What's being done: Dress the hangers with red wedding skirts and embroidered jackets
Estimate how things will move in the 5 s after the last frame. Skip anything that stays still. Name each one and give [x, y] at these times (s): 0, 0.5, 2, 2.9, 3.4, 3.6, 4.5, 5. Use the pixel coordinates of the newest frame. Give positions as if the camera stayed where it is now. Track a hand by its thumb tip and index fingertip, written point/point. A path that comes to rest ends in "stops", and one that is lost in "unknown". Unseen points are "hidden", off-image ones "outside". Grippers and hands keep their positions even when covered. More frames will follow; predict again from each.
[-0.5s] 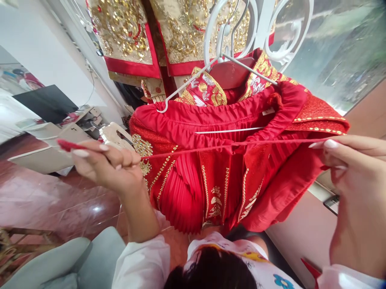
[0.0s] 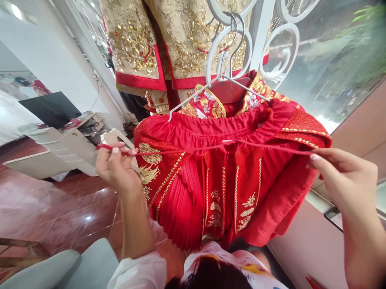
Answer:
red pleated wedding skirt: [228, 173] [233, 184] [229, 182] [230, 187] [227, 184] [226, 185] [227, 184] [229, 183]
left hand: [113, 147]/[121, 143] [126, 221]/[187, 197] [189, 142]/[186, 147] [239, 126]/[228, 124] [221, 138]/[221, 139] [222, 138]/[224, 138] [216, 133]/[218, 124] [209, 140]/[206, 140]
right hand: [308, 158]/[307, 153] [252, 166]/[253, 161] [273, 127]/[278, 142] [240, 120]/[235, 125] [230, 128]/[223, 132] [231, 127]/[226, 133] [249, 131]/[250, 130] [257, 140]/[255, 137]

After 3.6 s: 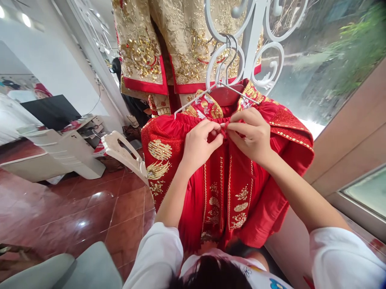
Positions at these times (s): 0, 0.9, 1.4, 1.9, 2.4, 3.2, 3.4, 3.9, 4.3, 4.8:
left hand: [219, 136]/[221, 135] [214, 130]/[215, 122] [208, 136]/[206, 136] [220, 122]/[218, 113] [201, 113]/[199, 115] [208, 154]/[208, 146] [210, 150]/[210, 153] [221, 140]/[229, 129] [201, 119]/[198, 136] [198, 131]/[201, 142]
right hand: [227, 126]/[223, 131] [241, 129]/[243, 128] [249, 137]/[248, 135] [247, 126]/[246, 126] [261, 111]/[264, 126] [250, 151]/[250, 156] [251, 151]/[257, 162] [252, 148]/[247, 148] [253, 116]/[249, 122] [258, 124]/[255, 128]

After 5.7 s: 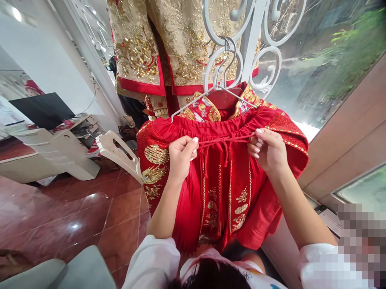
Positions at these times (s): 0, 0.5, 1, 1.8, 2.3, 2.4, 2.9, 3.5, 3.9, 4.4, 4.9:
red pleated wedding skirt: [221, 177] [221, 177] [217, 173] [223, 181] [224, 183] [223, 184] [225, 190] [227, 184] [216, 181] [216, 180] [220, 175]
left hand: [199, 139]/[194, 152] [223, 144]/[222, 136] [226, 136]/[225, 138] [165, 128]/[167, 108] [160, 130]/[160, 120] [156, 127]/[159, 120] [164, 116]/[165, 117] [161, 115]/[171, 119] [176, 98]/[165, 113] [140, 139]/[152, 137] [149, 176]/[148, 171]
right hand: [256, 131]/[264, 143] [224, 166]/[226, 164] [231, 157]/[232, 162] [252, 125]/[249, 117] [261, 116]/[261, 109] [263, 105]/[262, 102] [165, 131]/[180, 132] [159, 115]/[175, 115] [160, 122]/[175, 124] [180, 123]/[184, 128] [188, 132]/[188, 132]

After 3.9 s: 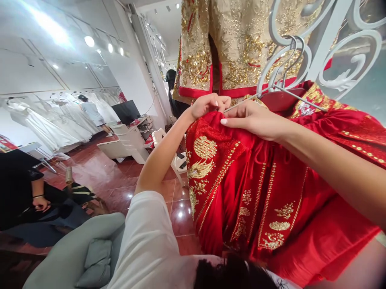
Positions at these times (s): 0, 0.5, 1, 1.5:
red pleated wedding skirt: [265, 183] [261, 184] [266, 180] [275, 176]
left hand: [228, 101]/[217, 114] [193, 136]/[200, 135] [193, 168]/[192, 163] [236, 160]/[235, 159]
right hand: [217, 122]/[228, 124] [229, 124]/[231, 129] [237, 132]/[236, 132] [294, 148]/[297, 146]

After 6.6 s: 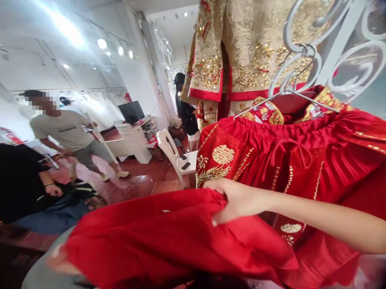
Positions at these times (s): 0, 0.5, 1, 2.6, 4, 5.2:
red pleated wedding skirt: [289, 173] [289, 173] [289, 173] [289, 173] [302, 185] [320, 168]
white wire hanger: [285, 92] [285, 92] [285, 92] [285, 92] [300, 90] [296, 43]
red jacket with gold phoenix embroidery: [175, 239] [108, 232] [163, 181] [237, 166] [227, 177] [207, 156]
right hand: [213, 232]/[208, 211] [133, 214]/[113, 186] [164, 125]/[166, 122] unknown

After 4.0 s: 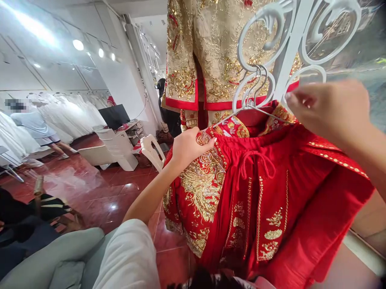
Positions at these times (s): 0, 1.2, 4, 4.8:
red pleated wedding skirt: [256, 201] [258, 189] [263, 255] [262, 203]
white wire hanger: [249, 109] [236, 67] [315, 158] [245, 109]
red jacket with gold phoenix embroidery: [196, 191] [171, 173] [154, 217] [182, 188]
left hand: [214, 140]/[200, 142] [187, 101]/[172, 113] [198, 140]/[150, 143] [206, 122]/[191, 132]

